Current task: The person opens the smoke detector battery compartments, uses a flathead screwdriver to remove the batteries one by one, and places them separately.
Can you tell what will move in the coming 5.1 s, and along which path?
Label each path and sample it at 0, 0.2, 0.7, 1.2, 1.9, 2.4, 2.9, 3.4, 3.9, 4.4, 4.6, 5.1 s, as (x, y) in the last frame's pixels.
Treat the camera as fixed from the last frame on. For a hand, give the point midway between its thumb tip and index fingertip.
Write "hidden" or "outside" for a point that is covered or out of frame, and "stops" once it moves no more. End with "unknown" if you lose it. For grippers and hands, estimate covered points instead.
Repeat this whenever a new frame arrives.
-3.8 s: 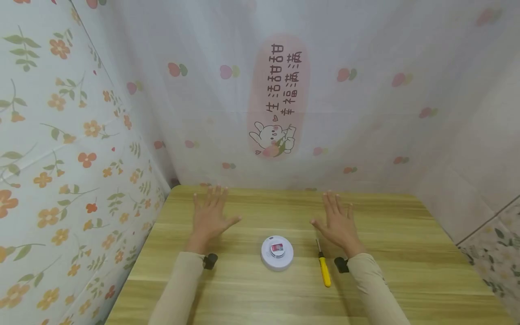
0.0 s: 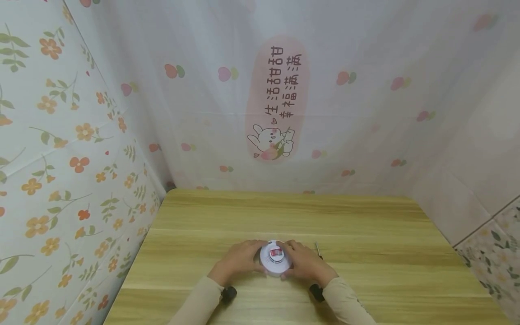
left hand: (271, 259) (270, 259) (270, 259) (269, 259) (268, 256) (265, 247) (260, 245) (258, 247) (258, 249) (259, 253) stops

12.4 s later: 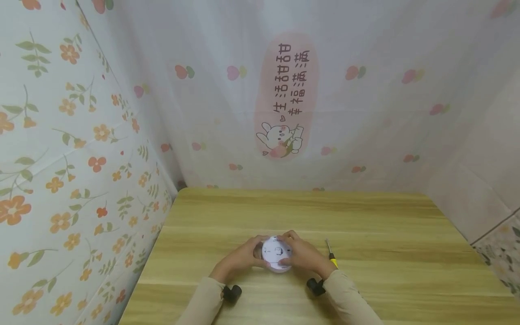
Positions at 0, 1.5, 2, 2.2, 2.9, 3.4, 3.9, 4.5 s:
white cover plate with hole: (277, 251) (282, 246) (297, 243) (303, 242) (322, 241) (332, 245) (340, 245) (347, 247)
right hand: (280, 252) (287, 248) (301, 246) (307, 245) (326, 244) (337, 248) (345, 248) (352, 250)

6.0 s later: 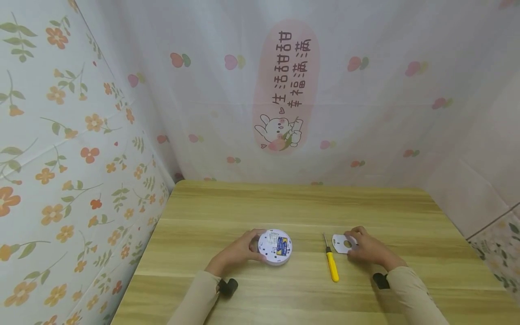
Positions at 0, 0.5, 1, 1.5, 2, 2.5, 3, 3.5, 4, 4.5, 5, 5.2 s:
yellow-handled screwdriver: (331, 259) (331, 259) (331, 259) (330, 259) (330, 259) (329, 258) (327, 253) (322, 245) (319, 245) (315, 247) (313, 244) (312, 244)
right hand: (350, 245) (347, 243) (336, 251) (328, 254) (328, 254) (328, 256) (328, 253) (323, 245) (319, 246) (315, 249) stops

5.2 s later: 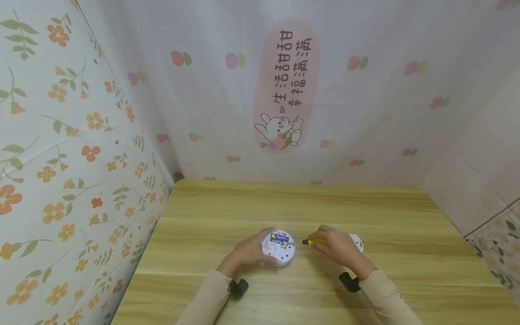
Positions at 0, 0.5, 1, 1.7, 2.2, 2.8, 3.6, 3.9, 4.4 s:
yellow-handled screwdriver: (312, 242) (310, 240) (303, 237) (302, 238) (311, 239) (313, 243) (313, 246) stops
right hand: (314, 244) (311, 242) (307, 237) (306, 237) (312, 242) (315, 245) (315, 247) stops

